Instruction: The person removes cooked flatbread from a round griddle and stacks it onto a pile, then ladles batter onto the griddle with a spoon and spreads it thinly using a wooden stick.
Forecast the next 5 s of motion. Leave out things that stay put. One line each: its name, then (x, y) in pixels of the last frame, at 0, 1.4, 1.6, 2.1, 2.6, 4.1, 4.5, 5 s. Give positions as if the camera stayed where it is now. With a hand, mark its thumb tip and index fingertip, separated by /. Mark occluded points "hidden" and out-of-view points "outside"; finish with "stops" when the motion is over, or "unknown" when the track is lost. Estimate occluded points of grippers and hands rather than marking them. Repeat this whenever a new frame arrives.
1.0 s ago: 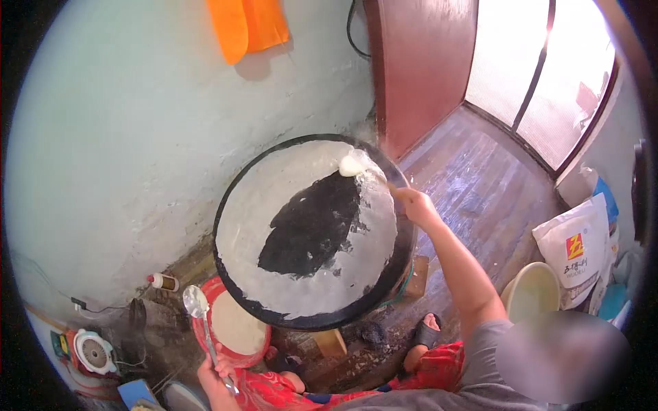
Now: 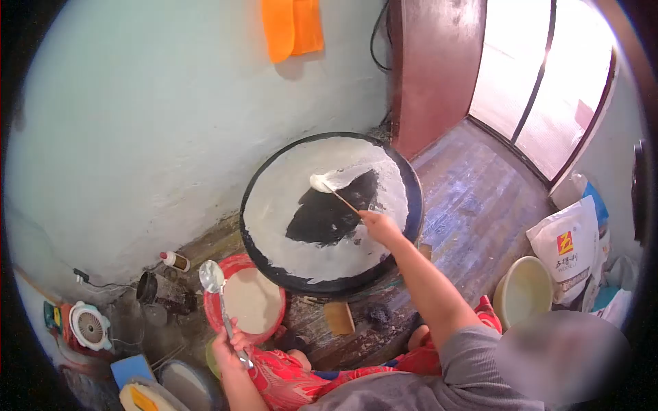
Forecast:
long metal spoon: (224, 311) (223, 320) (224, 320) (224, 320) (224, 318) (226, 320) stops
wooden spreading stick: (345, 201) (324, 246) (323, 243) (359, 213) (373, 219) (349, 244) (335, 260) (339, 266)
right hand: (367, 219)/(361, 214) (355, 275)/(342, 254) (358, 274)/(344, 256) (386, 254)/(380, 235) (389, 255)/(387, 235) (375, 264)/(371, 257) (371, 274)/(363, 268) (372, 301)/(362, 282)

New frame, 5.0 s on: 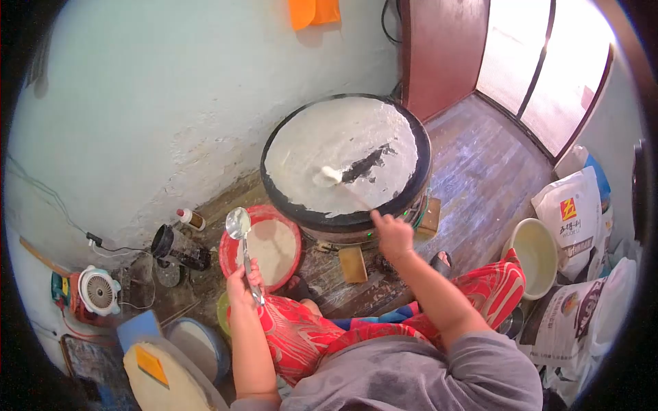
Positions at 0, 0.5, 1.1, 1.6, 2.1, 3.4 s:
long metal spoon: (247, 256) (246, 255) (245, 255) (245, 252) (272, 248) (291, 214)
wooden spreading stick: (357, 197) (393, 172) (414, 180) (424, 182) (381, 211) (359, 222)
left hand: (242, 264)/(253, 260) (241, 263)/(253, 259) (240, 264)/(253, 260) (239, 262)/(252, 259) (264, 262)/(276, 260) (277, 236)/(300, 222)
right hand: (387, 233)/(378, 213) (416, 215)/(413, 196) (426, 208)/(425, 199) (437, 209)/(433, 201) (403, 235)/(398, 225) (372, 246)/(371, 239)

